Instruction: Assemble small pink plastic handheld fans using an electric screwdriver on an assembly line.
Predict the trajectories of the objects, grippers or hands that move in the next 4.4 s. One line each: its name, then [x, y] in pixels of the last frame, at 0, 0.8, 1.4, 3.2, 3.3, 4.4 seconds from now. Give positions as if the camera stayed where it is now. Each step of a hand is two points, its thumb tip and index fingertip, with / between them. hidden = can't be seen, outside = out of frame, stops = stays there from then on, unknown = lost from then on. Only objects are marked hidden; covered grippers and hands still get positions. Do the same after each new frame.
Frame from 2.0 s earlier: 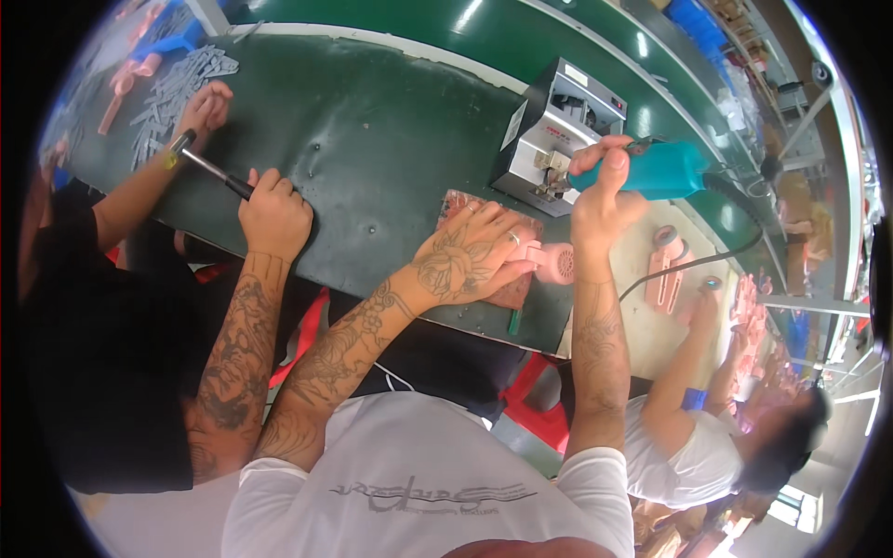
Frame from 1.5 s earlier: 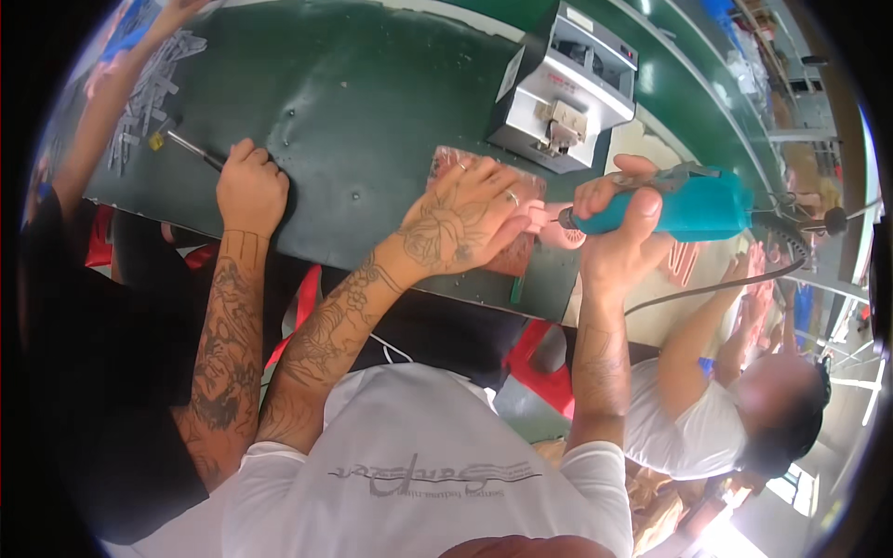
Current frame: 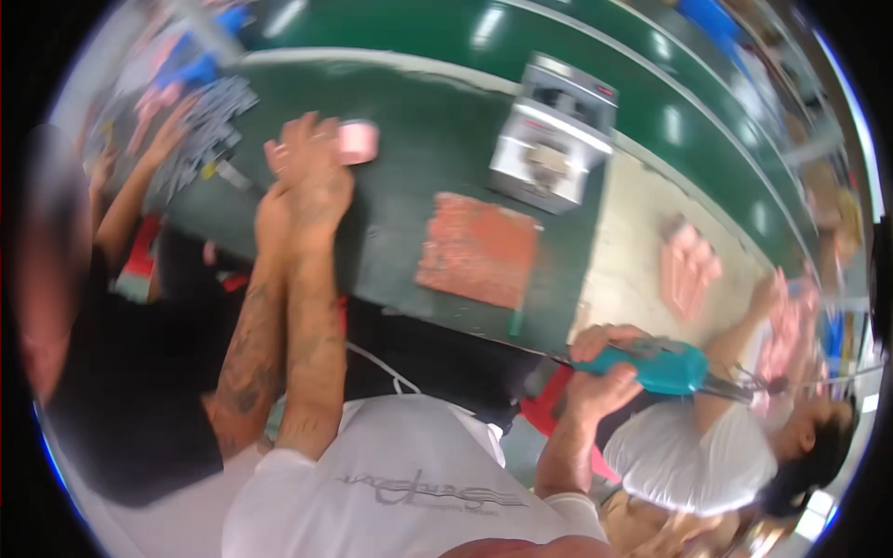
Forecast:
teal electric screwdriver: [650, 365] [657, 370] [685, 291] [608, 194] [608, 195] [630, 214]
pink handheld fan: [342, 144] [210, 197] stops
pink handheld fan: [678, 266] [677, 233] [537, 272] [517, 245] [516, 245] [526, 243]
left hand: [339, 155]/[342, 127] [660, 250]/[650, 241] [526, 273]/[521, 261] [512, 264]/[510, 230] [511, 263]/[510, 229] [515, 251]/[520, 232]
right hand: [630, 377]/[615, 329] [640, 379]/[630, 337] [706, 299]/[653, 255] [560, 189]/[548, 204] [560, 190]/[549, 200] [607, 207]/[579, 192]

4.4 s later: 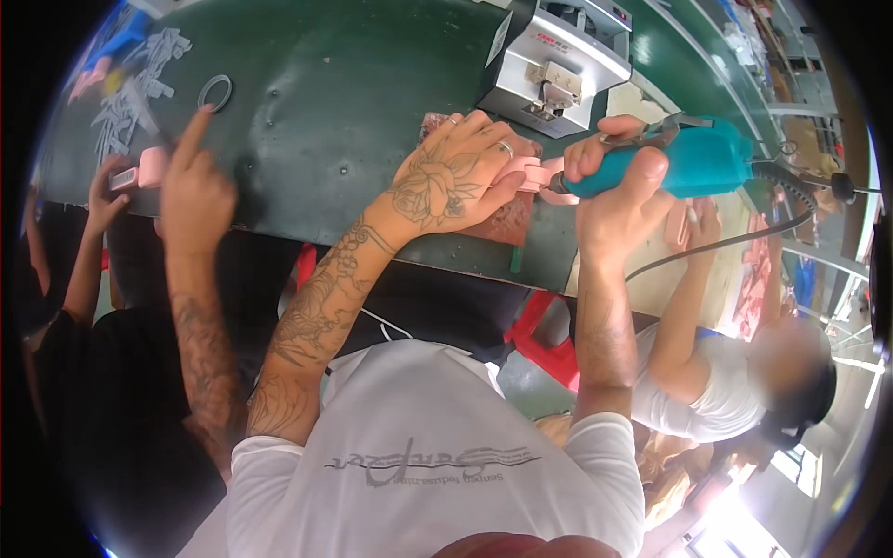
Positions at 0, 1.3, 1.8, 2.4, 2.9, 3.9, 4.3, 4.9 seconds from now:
teal electric screwdriver: [670, 162] [689, 325] [676, 328] [677, 310] [699, 252] [667, 127] [665, 142] [638, 107]
pink handheld fan: [533, 174] [321, 45] [175, 143] stops
pink handheld fan: [689, 208] [689, 208] [647, 146] [636, 144] [540, 191] [538, 179] [549, 183] [538, 178]
left hand: [518, 183]/[519, 160] [341, 56]/[353, 29] [654, 199]/[647, 164] [626, 178]/[631, 148] [511, 193]/[519, 176] [527, 199]/[500, 170] [528, 203]/[515, 170] [518, 192]/[512, 155]
right hand: [655, 154]/[604, 124] [678, 346]/[640, 280] [665, 347]/[632, 284] [666, 322]/[637, 268] [713, 267]/[653, 180] [639, 108]/[602, 94] [622, 124]/[591, 115] [608, 91]/[574, 98]

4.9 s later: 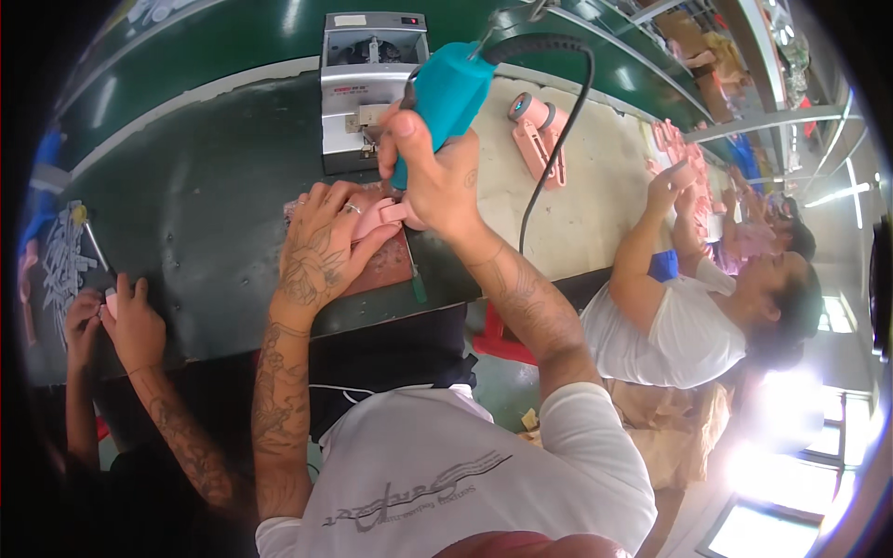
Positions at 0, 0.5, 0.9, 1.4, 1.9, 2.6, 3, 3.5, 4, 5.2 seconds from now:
teal electric screwdriver: [444, 103] [458, 53] [446, 76] [482, 154] [470, 155] [575, 279] [588, 302] [569, 247] [575, 180] [467, 120]
pink handheld fan: [386, 216] [385, 218] [384, 220] [386, 220] [374, 216] [143, 242] [114, 305] stops
pink handheld fan: [532, 137] [532, 137] [532, 137] [532, 137] [532, 137] [532, 137] [534, 126] [497, 177] [407, 234] [398, 218]
right hand: [399, 110]/[387, 128] [409, 46]/[394, 63] [396, 81]/[385, 97] [438, 164]/[416, 152] [416, 178]/[410, 174] [572, 312]/[516, 264] [574, 336]/[525, 283] [549, 260]/[521, 233] [594, 174]/[515, 131] [419, 121]/[409, 128]

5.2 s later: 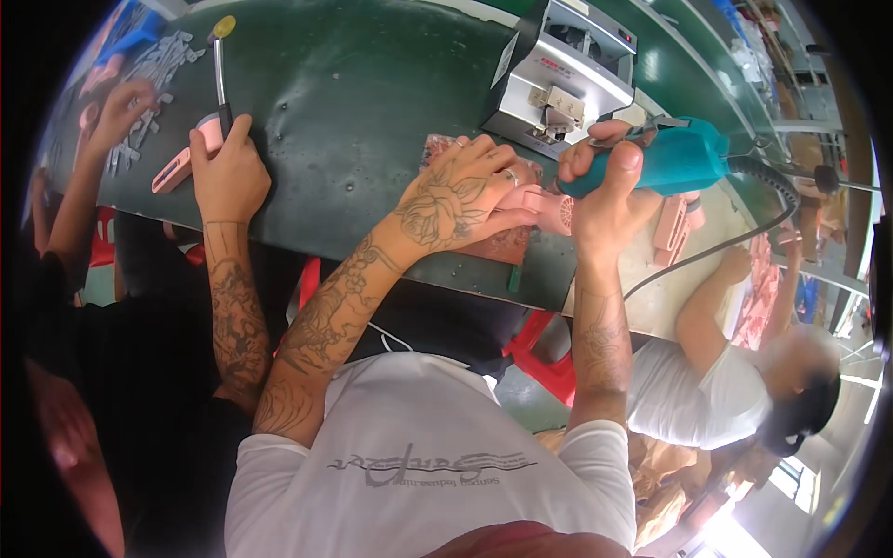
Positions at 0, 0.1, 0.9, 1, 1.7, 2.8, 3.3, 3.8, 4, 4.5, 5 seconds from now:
teal electric screwdriver: [656, 160] [649, 161] [667, 103] [659, 104] [656, 193] [669, 327] [647, 318] [656, 312] [670, 312] [678, 333] [692, 278]
pink handheld fan: [534, 204] [534, 205] [534, 204] [537, 206] [531, 201] [536, 239] [389, 82] [335, 60] [320, 62] stops
pink handheld fan: [671, 227] [671, 227] [671, 227] [671, 227] [671, 227] [671, 227] [671, 227] [671, 227] [671, 227] [668, 186] [546, 214]
left hand: [526, 222]/[511, 187] [526, 223]/[513, 187] [521, 212]/[522, 186] [519, 210]/[522, 185] [517, 203]/[519, 185] [509, 246]/[516, 226] [377, 106]/[372, 77] [344, 66]/[338, 41] [612, 183]/[603, 163] [666, 201]/[652, 180] [537, 218]/[528, 201]
right hand: [625, 139]/[594, 133] [619, 142]/[589, 139] [633, 74]/[602, 71] [625, 76]/[597, 79] [624, 177]/[592, 160] [668, 340]/[644, 285] [639, 320]/[621, 279] [646, 315]/[630, 275] [658, 318]/[637, 273] [664, 342]/[646, 299] [692, 276]/[655, 229]

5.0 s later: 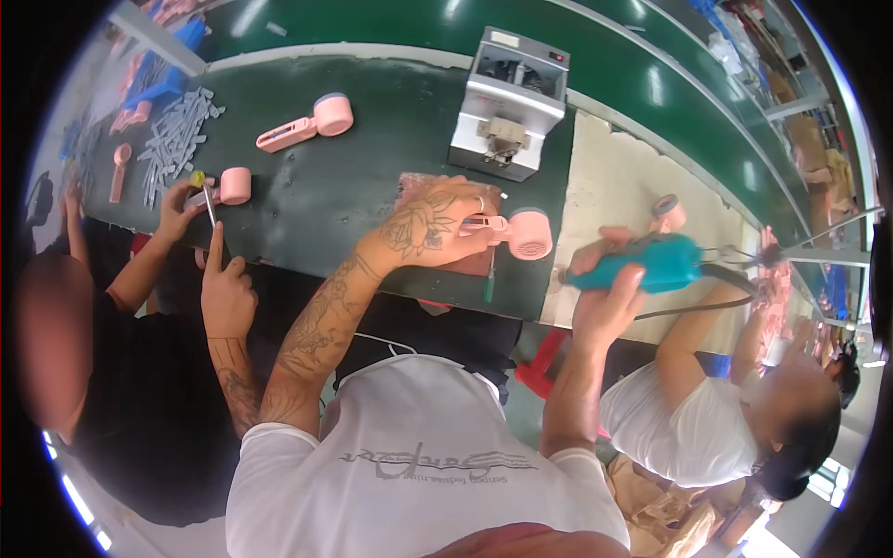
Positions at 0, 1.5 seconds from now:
teal electric screwdriver: [642, 266] [580, 156]
left hand: [496, 233]/[489, 219] [491, 224]/[487, 199]
right hand: [632, 262]/[604, 227] [534, 148]/[525, 149]

